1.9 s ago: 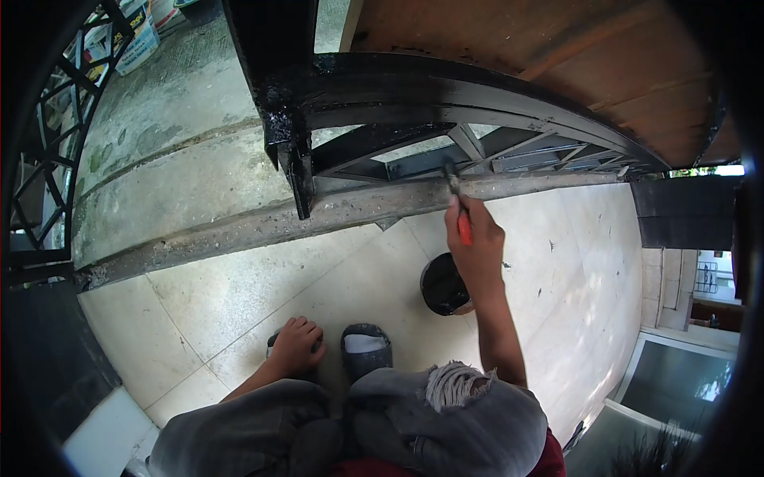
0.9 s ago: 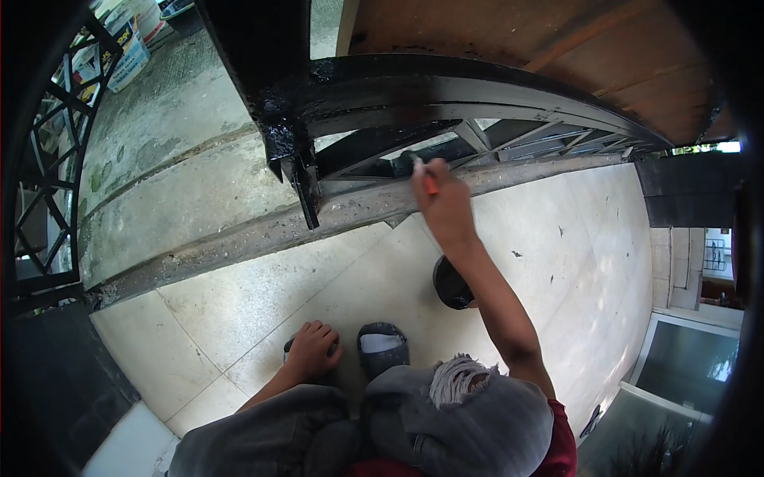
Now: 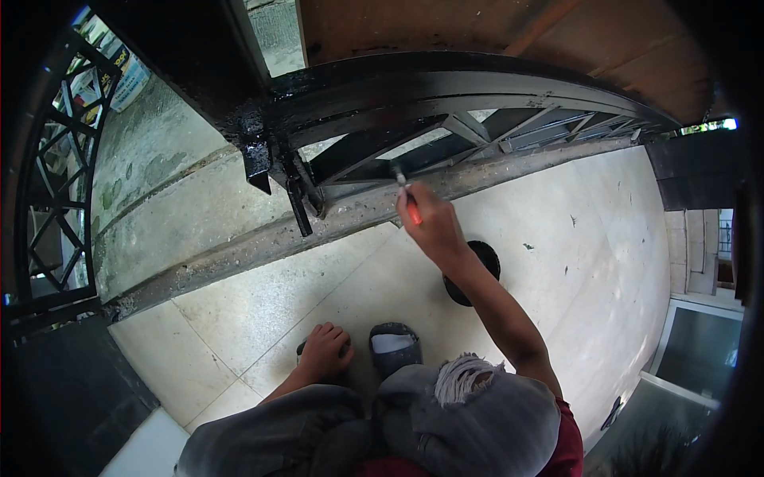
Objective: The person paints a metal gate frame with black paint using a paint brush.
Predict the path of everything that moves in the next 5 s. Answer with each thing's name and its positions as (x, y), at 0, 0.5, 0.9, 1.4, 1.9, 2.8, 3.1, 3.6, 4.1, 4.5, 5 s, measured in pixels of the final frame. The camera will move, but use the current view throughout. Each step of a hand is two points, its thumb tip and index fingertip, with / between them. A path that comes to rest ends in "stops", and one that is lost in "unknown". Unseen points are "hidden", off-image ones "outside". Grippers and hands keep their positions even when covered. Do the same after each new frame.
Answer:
paint brush with orange-tipped handle: (405, 190) (444, 183) (422, 185) (418, 188) (415, 173) (453, 189) (443, 208) (454, 188) (445, 188) (446, 195) (445, 189)
right hand: (402, 196)/(414, 198) (432, 186)/(441, 190) (416, 189)/(424, 193) (420, 187)/(429, 194) (420, 169)/(431, 177) (444, 194)/(451, 188) (441, 213)/(449, 198) (442, 200)/(454, 191) (439, 191)/(449, 189) stops

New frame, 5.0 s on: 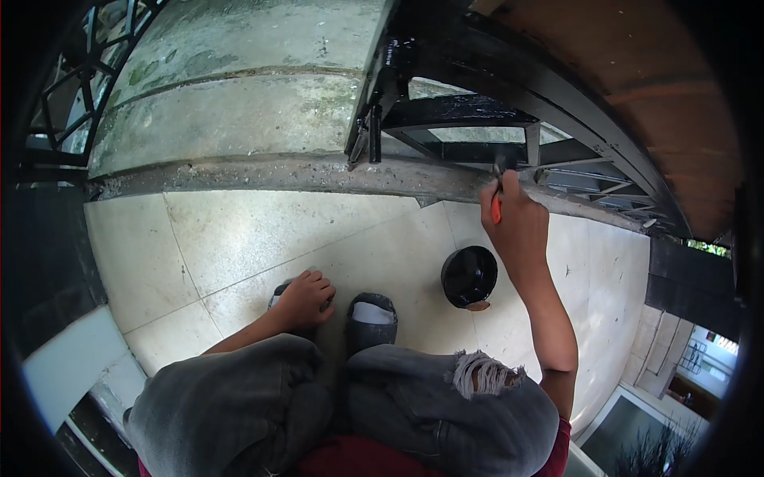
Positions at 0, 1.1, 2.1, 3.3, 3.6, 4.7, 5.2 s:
paint brush with orange-tipped handle: (498, 184) (465, 186) (493, 185) (488, 187) (487, 189) (483, 198) (486, 196)
left hand: (332, 306)/(327, 298) (333, 306)/(329, 299) (353, 282)/(360, 258) (405, 194)/(411, 163) (397, 206)/(412, 166) (390, 193)/(382, 147) (377, 248)/(379, 232)
right hand: (492, 186)/(502, 190) (468, 189)/(472, 193) (485, 189)/(493, 190) (481, 195)/(490, 193) (479, 196)/(490, 193) (478, 202)/(487, 196) (482, 207)/(499, 201)

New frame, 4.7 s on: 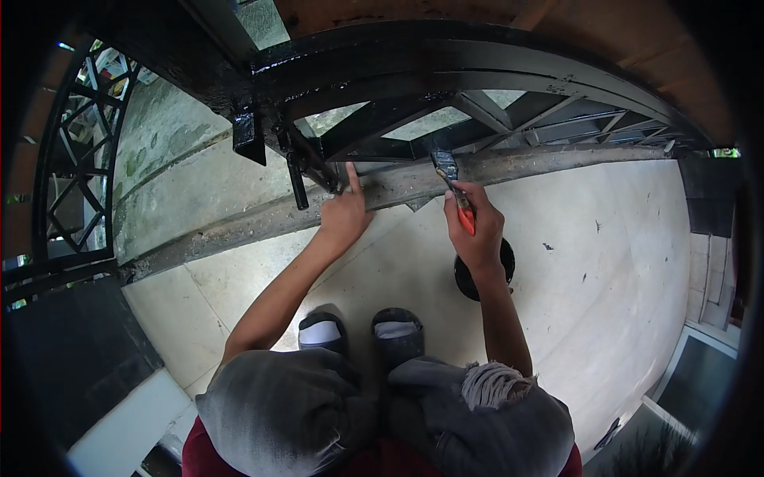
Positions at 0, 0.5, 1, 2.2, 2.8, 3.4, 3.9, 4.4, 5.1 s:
paint brush with orange-tipped handle: (454, 190) (458, 186) (518, 249) (519, 279) (526, 273) (381, 208) (377, 205) (369, 203) (384, 205)
left hand: (374, 209)/(351, 168) (375, 266)/(375, 249) (345, 336)/(344, 328) stops
right hand: (450, 196)/(457, 186) (458, 199)/(474, 187) (546, 247)/(537, 261) (542, 266)/(534, 280) (539, 268)/(532, 282) (386, 222)/(395, 206) (374, 216)/(380, 205) (365, 210)/(374, 202) (381, 212)/(388, 203)

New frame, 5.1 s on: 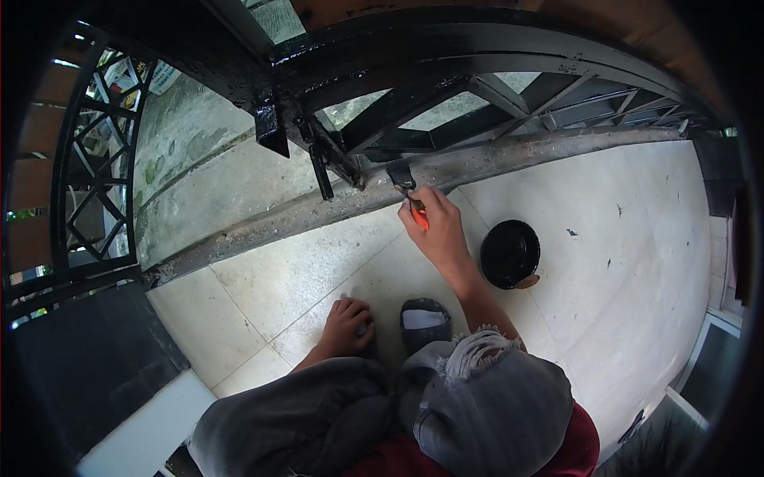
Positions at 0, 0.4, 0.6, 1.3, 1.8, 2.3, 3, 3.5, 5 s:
paint brush with orange-tipped handle: (408, 194) (408, 188) (404, 188) (386, 193) (404, 192) (386, 207) (406, 188) (401, 188) (390, 188)
left hand: (370, 327)/(369, 319) (370, 327)/(369, 319) (370, 328)/(368, 319) (369, 328)/(367, 320) (368, 328)/(367, 320) (371, 316)/(364, 314) (332, 475)/outside (355, 467)/outside (379, 314)/(370, 315)
right hand: (405, 202)/(412, 192) (406, 200)/(413, 192) (402, 200)/(410, 191) (389, 203)/(396, 194) (396, 206)/(403, 199) (390, 213)/(396, 207) (397, 200)/(407, 198) (394, 199)/(403, 197) (382, 193)/(396, 190)

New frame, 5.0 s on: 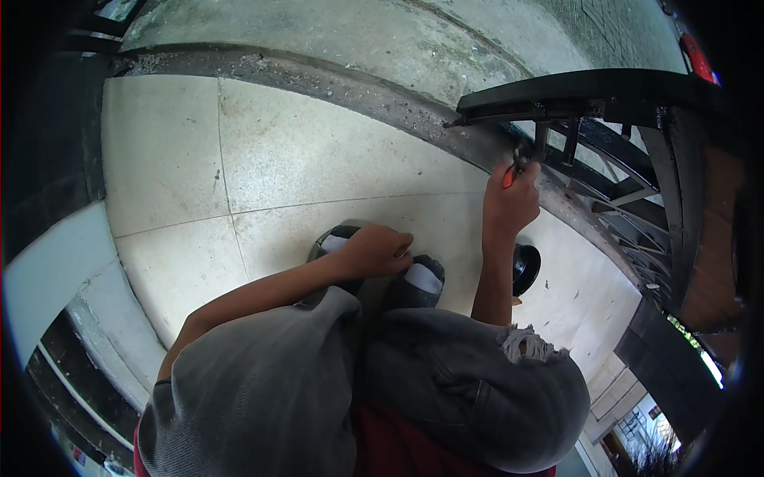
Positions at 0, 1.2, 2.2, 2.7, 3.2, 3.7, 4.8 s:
paint brush with orange-tipped handle: (514, 163) (518, 163) (514, 163) (518, 167) (519, 164) (526, 167) (522, 182)
right hand: (505, 160)/(517, 170) (512, 168)/(520, 172) (503, 169)/(515, 168) (505, 177)/(518, 177) (511, 173)/(521, 173) (521, 175)/(528, 170) (517, 188)/(523, 190)

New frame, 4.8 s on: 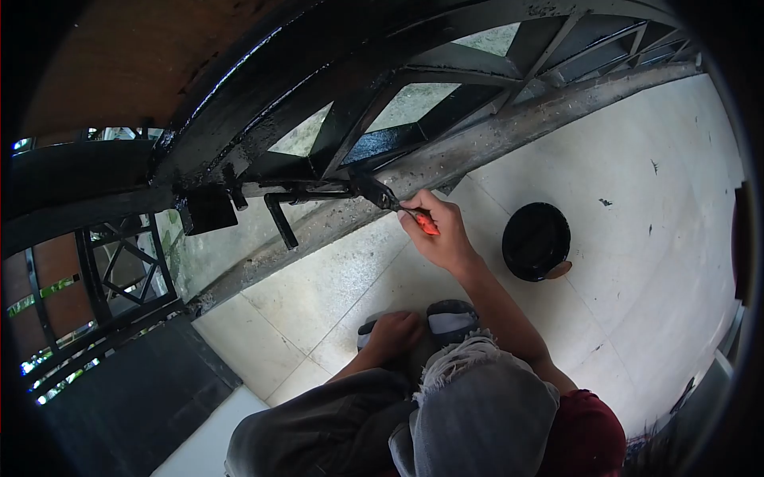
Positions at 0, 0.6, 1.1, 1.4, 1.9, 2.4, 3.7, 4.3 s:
paint brush with orange-tipped handle: (399, 206) (389, 199) (420, 180) (413, 173) (403, 179) stops
left hand: (420, 327)/(411, 326) (420, 327)/(411, 325) (422, 328)/(412, 326) (421, 328)/(412, 325) (421, 326)/(413, 325) (421, 327)/(413, 326) outside outside
right hand: (399, 217)/(408, 210) (391, 206)/(400, 201) (423, 176)/(420, 183) (425, 163)/(415, 174) (419, 168)/(411, 178) (416, 165)/(407, 174) stops

